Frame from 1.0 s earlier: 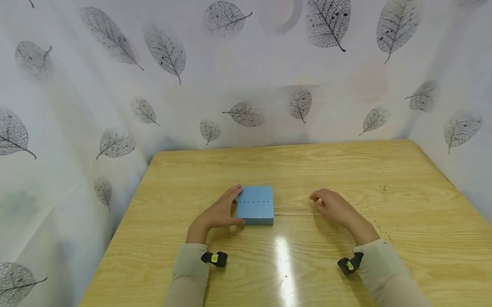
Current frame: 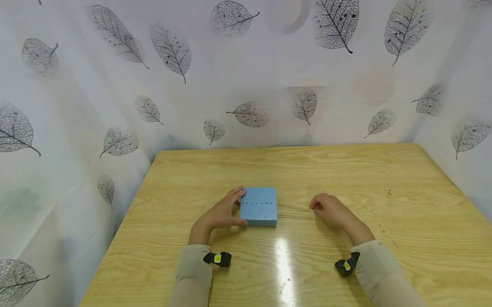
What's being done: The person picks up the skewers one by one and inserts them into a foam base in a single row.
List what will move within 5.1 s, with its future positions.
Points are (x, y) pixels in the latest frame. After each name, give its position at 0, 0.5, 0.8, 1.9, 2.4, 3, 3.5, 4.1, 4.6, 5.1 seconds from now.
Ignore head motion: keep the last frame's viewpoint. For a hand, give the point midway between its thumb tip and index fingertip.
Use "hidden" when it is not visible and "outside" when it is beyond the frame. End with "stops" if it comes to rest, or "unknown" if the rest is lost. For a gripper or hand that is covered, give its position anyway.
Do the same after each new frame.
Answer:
thin wooden skewer: (310, 210) (310, 210) (311, 205) (300, 175) (286, 172) (269, 176) (253, 172) (245, 173) (242, 180) (241, 186)
right hand: (313, 210) (313, 210) (315, 206) (302, 184) (285, 180) (267, 179) (251, 182) (242, 185) (239, 190) (239, 196)

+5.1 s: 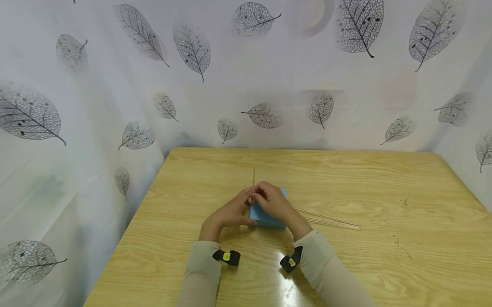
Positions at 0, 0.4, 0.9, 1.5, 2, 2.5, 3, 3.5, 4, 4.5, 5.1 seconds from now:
thin wooden skewer: hidden hidden hidden hidden hidden hidden hidden (322, 215) (322, 212) (323, 198) (318, 191)
right hand: (251, 196) (252, 196) (258, 193) (288, 194) (314, 200) (323, 205) (325, 213) (325, 215) (325, 213) (325, 201) (319, 196)

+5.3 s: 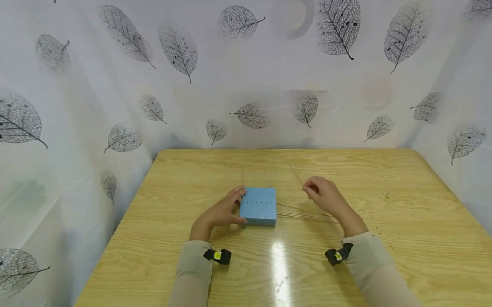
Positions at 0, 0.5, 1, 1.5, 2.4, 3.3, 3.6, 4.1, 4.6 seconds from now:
thin wooden skewer: (302, 184) (299, 174) (291, 174) (285, 170) (260, 174) (249, 177) (248, 180) (247, 184) (246, 185)
right hand: (304, 190) (298, 184) (288, 182) (280, 180) (257, 182) (246, 187) (245, 189) (244, 194) (245, 195)

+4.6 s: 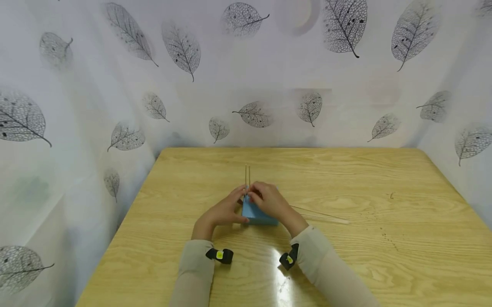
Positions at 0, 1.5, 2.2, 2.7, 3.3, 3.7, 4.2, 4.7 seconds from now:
right hand: (248, 195) (303, 193) (319, 201) (318, 206) (316, 209) stops

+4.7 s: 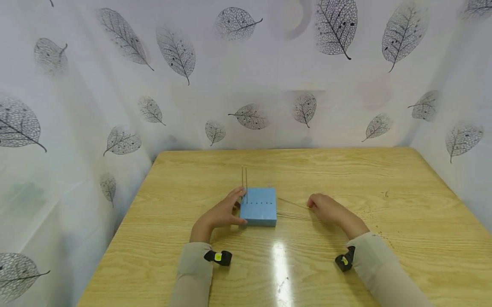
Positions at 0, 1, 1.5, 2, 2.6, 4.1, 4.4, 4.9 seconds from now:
thin wooden skewer: (309, 208) (301, 181) (288, 175) (267, 176) (256, 177) (251, 186) stops
right hand: (310, 207) (303, 189) (288, 182) (266, 180) (254, 182) (250, 195) (254, 193) (275, 192)

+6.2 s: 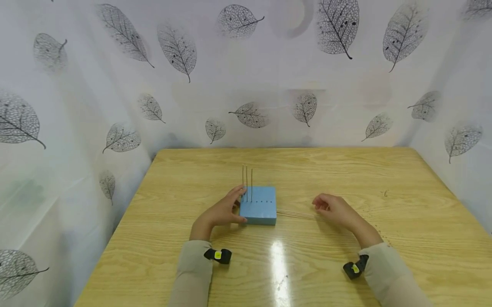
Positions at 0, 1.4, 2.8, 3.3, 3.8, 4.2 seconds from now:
thin wooden skewer: hidden (311, 215) hidden (282, 174) (272, 175) (264, 178)

